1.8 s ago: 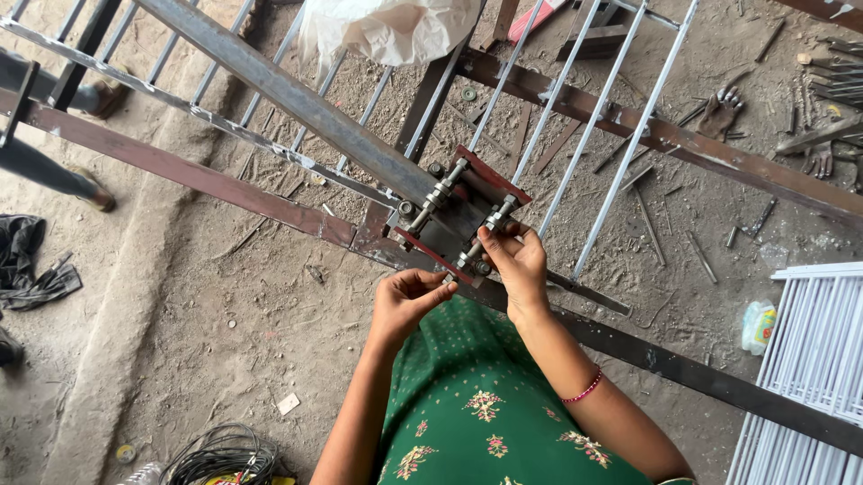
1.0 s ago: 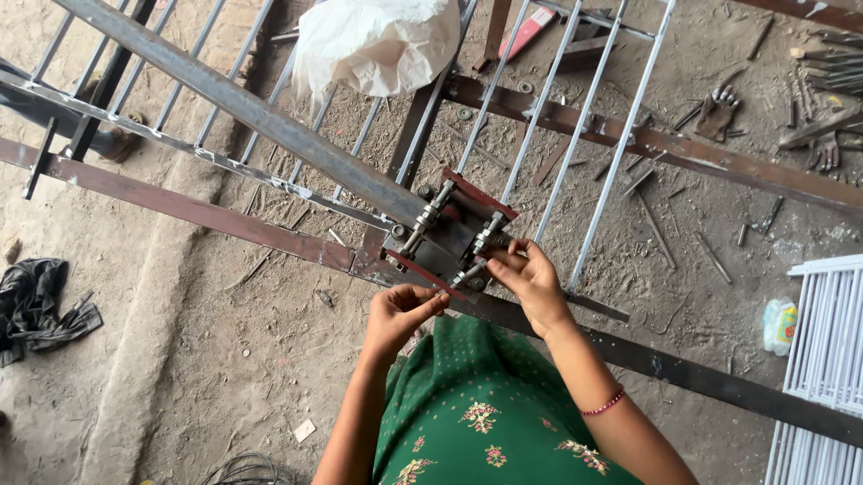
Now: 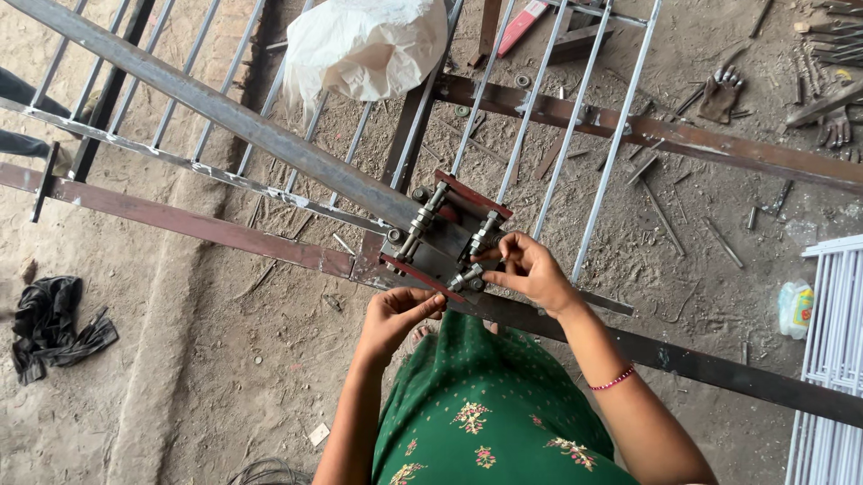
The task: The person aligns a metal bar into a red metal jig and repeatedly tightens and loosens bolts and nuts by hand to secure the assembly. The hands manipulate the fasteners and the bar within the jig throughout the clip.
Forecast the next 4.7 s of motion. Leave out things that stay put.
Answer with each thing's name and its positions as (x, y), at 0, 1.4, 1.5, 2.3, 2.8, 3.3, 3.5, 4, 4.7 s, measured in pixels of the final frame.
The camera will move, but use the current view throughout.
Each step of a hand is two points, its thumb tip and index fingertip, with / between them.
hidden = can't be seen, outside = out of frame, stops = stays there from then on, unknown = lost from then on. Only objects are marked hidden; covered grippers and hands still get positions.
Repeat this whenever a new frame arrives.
right hand: (490, 279)/(507, 263) (479, 269)/(502, 268) (479, 269)/(502, 268) (477, 266)/(501, 268) (478, 268)/(502, 270) (479, 268)/(502, 268) (479, 267)/(503, 269) (479, 267)/(502, 269) (492, 260)/(514, 266)

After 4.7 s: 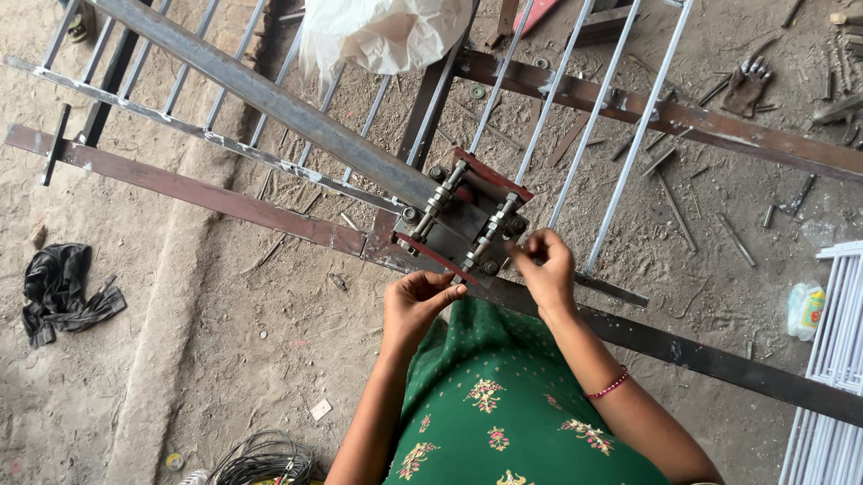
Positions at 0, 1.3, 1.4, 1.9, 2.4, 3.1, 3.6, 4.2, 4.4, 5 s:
right hand: (506, 244)/(528, 251) (485, 239)/(522, 249) (492, 241)/(532, 252) (493, 242)/(532, 254) (484, 238)/(495, 256) (485, 235)/(488, 242) (489, 241)/(489, 247) (490, 239)/(492, 252) (471, 264)/(482, 262) (486, 252)/(510, 252)

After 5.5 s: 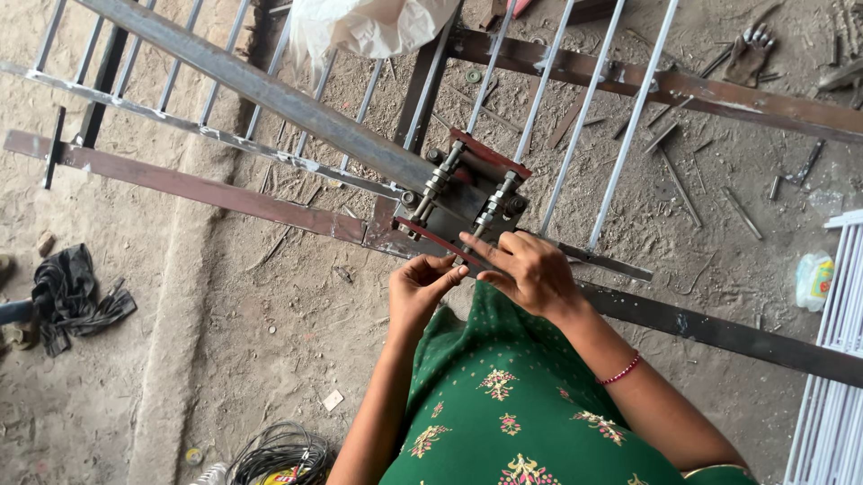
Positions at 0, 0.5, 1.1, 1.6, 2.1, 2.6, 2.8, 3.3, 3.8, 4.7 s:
right hand: (480, 279)/(467, 236) (482, 295)/(467, 244) (482, 295)/(477, 232) (499, 292)/(482, 256) (477, 286)/(460, 235) (489, 287)/(469, 235) (503, 277)/(490, 245) (483, 289)/(468, 244) (479, 288)/(466, 241) (487, 273)/(458, 238)

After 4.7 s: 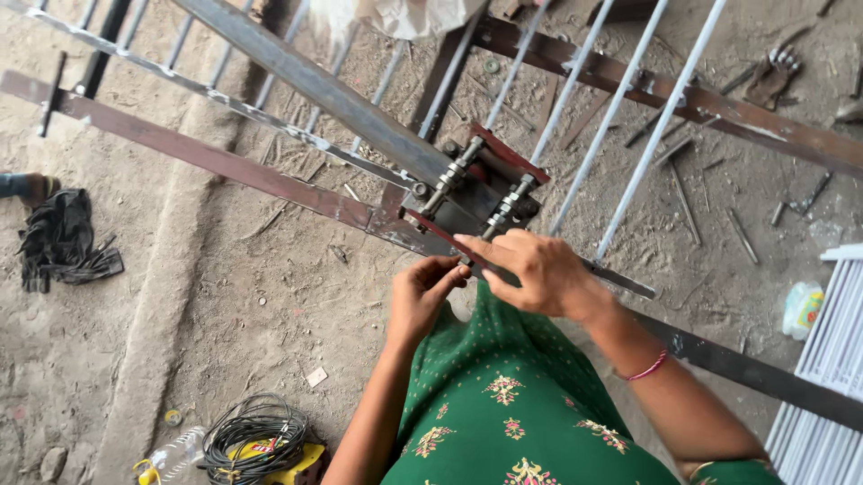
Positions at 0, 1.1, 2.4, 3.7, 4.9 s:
right hand: (491, 274)/(466, 235) (469, 147)/(450, 130) (485, 271)/(478, 228) (499, 284)/(500, 244) (503, 227)/(478, 228)

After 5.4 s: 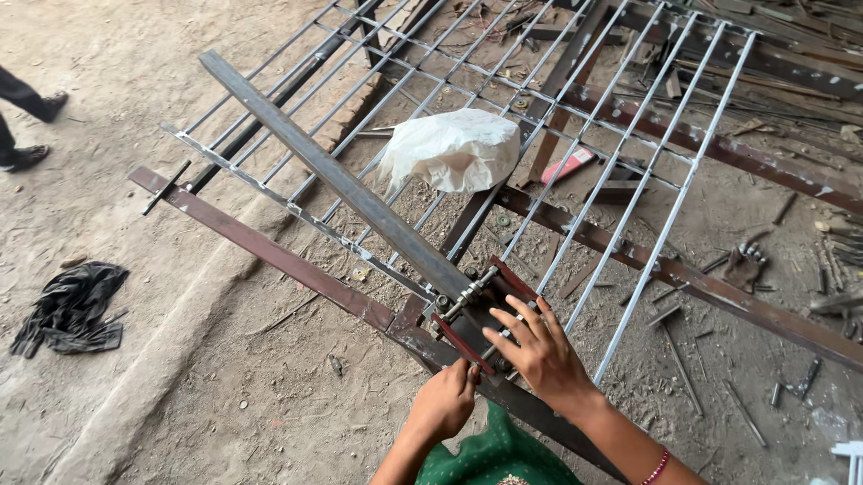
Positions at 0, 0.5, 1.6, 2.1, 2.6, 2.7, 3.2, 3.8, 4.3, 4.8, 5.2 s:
steel bolt with hex nuts: (492, 349) (490, 349) (492, 350) (488, 350) (487, 352) (488, 351) (482, 353) (475, 361) (477, 358) (481, 357) (486, 353)
left hand: (475, 368)/(465, 380) (472, 368)/(463, 379) (474, 370)/(472, 375) (477, 375)/(466, 380) (470, 369)/(468, 396) (470, 371)/(466, 395) (466, 376)/(460, 385) (458, 386)/(456, 394) (459, 374)/(456, 395) (468, 379)/(464, 393) (468, 368)/(466, 397)
right hand: (514, 349)/(496, 337) (511, 341)/(495, 340) (515, 347)/(503, 331) (519, 343)/(529, 335) (515, 342)/(533, 348) (519, 342)/(534, 352) (502, 349)/(495, 358) (493, 350)/(497, 358) (500, 346)/(497, 351) (509, 340)/(507, 342) (540, 345)/(523, 356)

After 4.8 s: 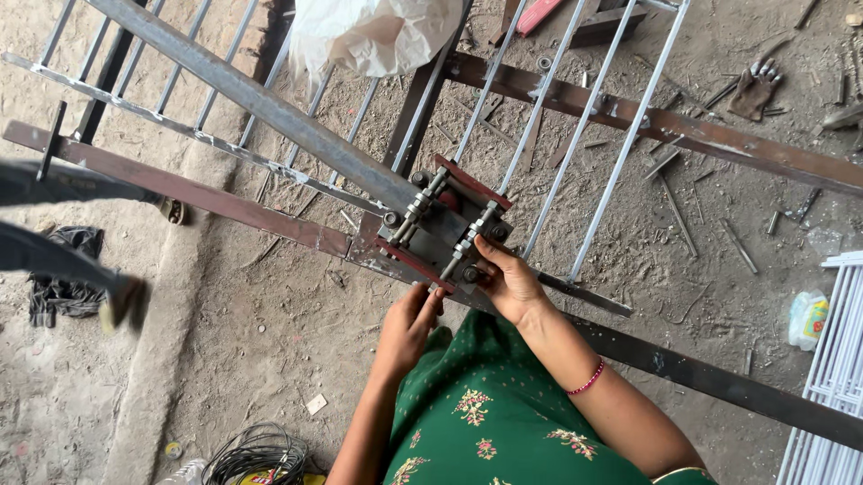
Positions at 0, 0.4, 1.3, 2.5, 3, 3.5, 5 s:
steel bolt with hex nuts: (452, 265) (454, 262) (456, 262) (461, 259) (461, 260) (463, 261) (469, 256)
left hand: (440, 291)/(440, 304) (435, 283)/(441, 310) (438, 282)/(439, 309) (441, 278)/(453, 303) (440, 278)/(453, 303) (441, 279)/(453, 303) (446, 276)/(460, 299)
right hand: (480, 241)/(480, 243) (515, 241)/(499, 254) (540, 239)/(501, 259) (535, 228)/(491, 239) (496, 235)/(496, 242) (510, 234)/(507, 226) (523, 221)/(488, 206)

